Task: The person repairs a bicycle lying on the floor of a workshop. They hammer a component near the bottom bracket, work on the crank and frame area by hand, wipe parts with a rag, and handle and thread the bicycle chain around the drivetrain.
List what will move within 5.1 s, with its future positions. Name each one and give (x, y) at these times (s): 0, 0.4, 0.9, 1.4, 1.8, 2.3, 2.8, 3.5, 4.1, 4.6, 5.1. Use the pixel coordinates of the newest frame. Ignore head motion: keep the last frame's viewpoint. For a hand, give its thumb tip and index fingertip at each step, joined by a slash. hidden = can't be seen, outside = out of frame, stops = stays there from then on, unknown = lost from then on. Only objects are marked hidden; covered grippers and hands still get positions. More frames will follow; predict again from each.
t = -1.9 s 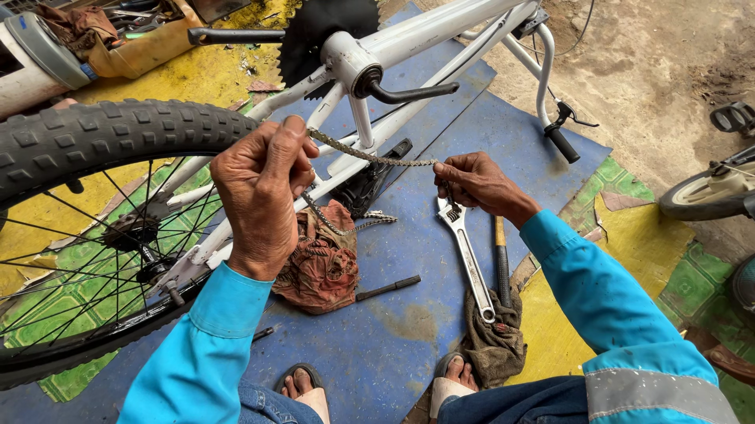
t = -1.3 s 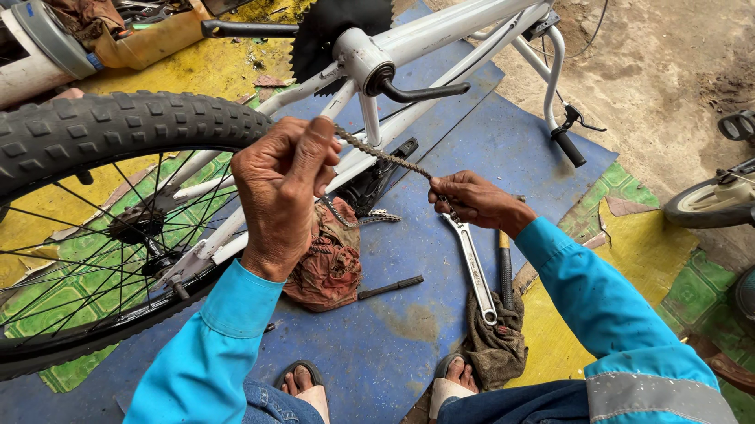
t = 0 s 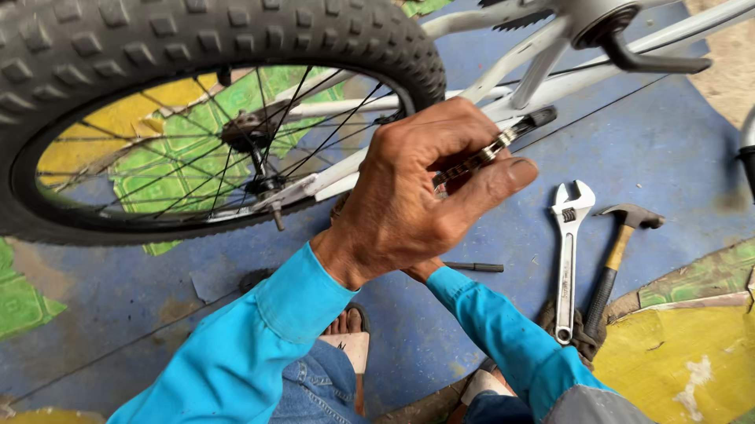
bicycle chain: (481, 158) (468, 174) (456, 171) (446, 153) (446, 148) (463, 133) (480, 134) (482, 209) hidden hidden hidden
red stained rag: hidden (308, 228) (241, 266) (229, 265) stops
black crankset with small chainring: hidden hidden hidden hidden hidden (421, 253) (429, 271) (402, 274) (735, 401) hidden hidden
left hand: (526, 177)/(500, 168) (515, 195)/(485, 189) (504, 192)/(472, 186) (490, 173)/(462, 172) (490, 166)/(465, 160) (508, 144)/(480, 142) (520, 140)/(488, 145) (517, 220)/(487, 222) unknown
right hand: (372, 252)/(366, 228) (341, 281)/(332, 257) (302, 282)/(296, 260) (318, 289)/(312, 269) (342, 280)/(339, 266) (463, 266)/(465, 259) (456, 288)/(469, 282) (428, 301)/(423, 297) outside unknown

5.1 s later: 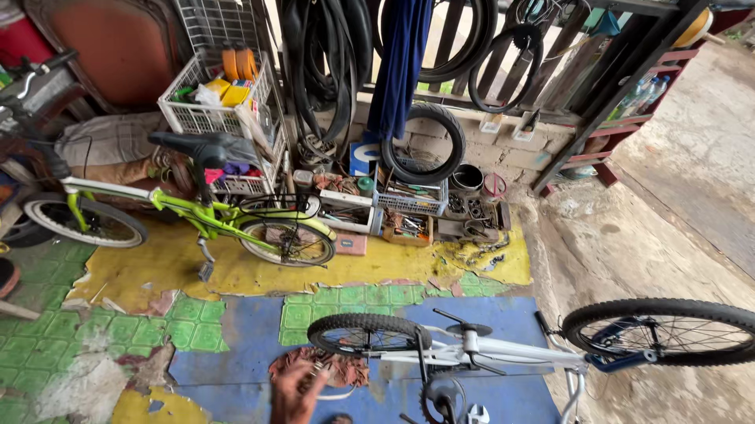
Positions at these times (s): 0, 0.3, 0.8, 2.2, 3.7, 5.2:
bicycle chain: (319, 372) (265, 377) (148, 361) (228, 175) (216, 178) (279, 190)
black crankset with small chainring: (444, 400) (431, 409) (355, 360) (306, 45) (303, 53) hidden
left hand: (325, 370)/(324, 370) (262, 373)/(262, 376) (159, 354)/(159, 359) (221, 182)/(219, 188) (218, 177)/(213, 178) (275, 192)/(271, 196)
right hand: (450, 404)/(459, 408) outside (360, 382)/(366, 394) (302, 58)/(310, 71) (294, 50)/(299, 57) (233, 338)/(229, 349)

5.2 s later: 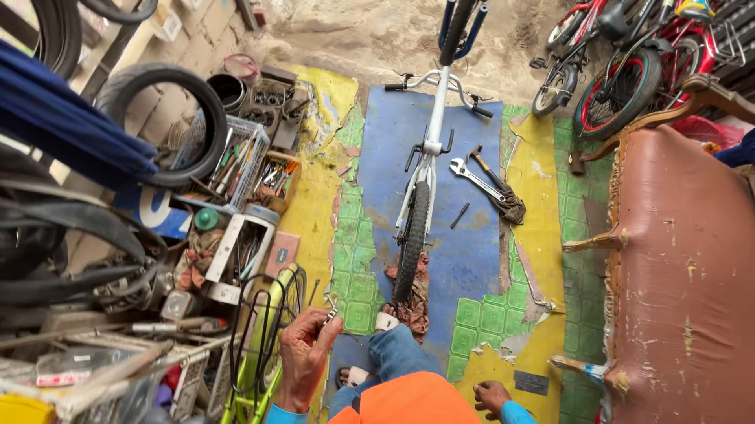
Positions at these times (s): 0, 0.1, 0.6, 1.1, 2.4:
bicycle chain: (330, 316) (336, 300) (362, 213) (377, 144) (406, 24)
left hand: (336, 320)/(338, 326) (340, 304)/(342, 310) (356, 217)/(358, 224) (372, 135)/(373, 143) outside/(409, 13)
right hand: (459, 372)/(460, 377) (459, 358)/(461, 360) (473, 296)/(471, 299) (459, 325)/(456, 332) (423, 205)/(431, 216)

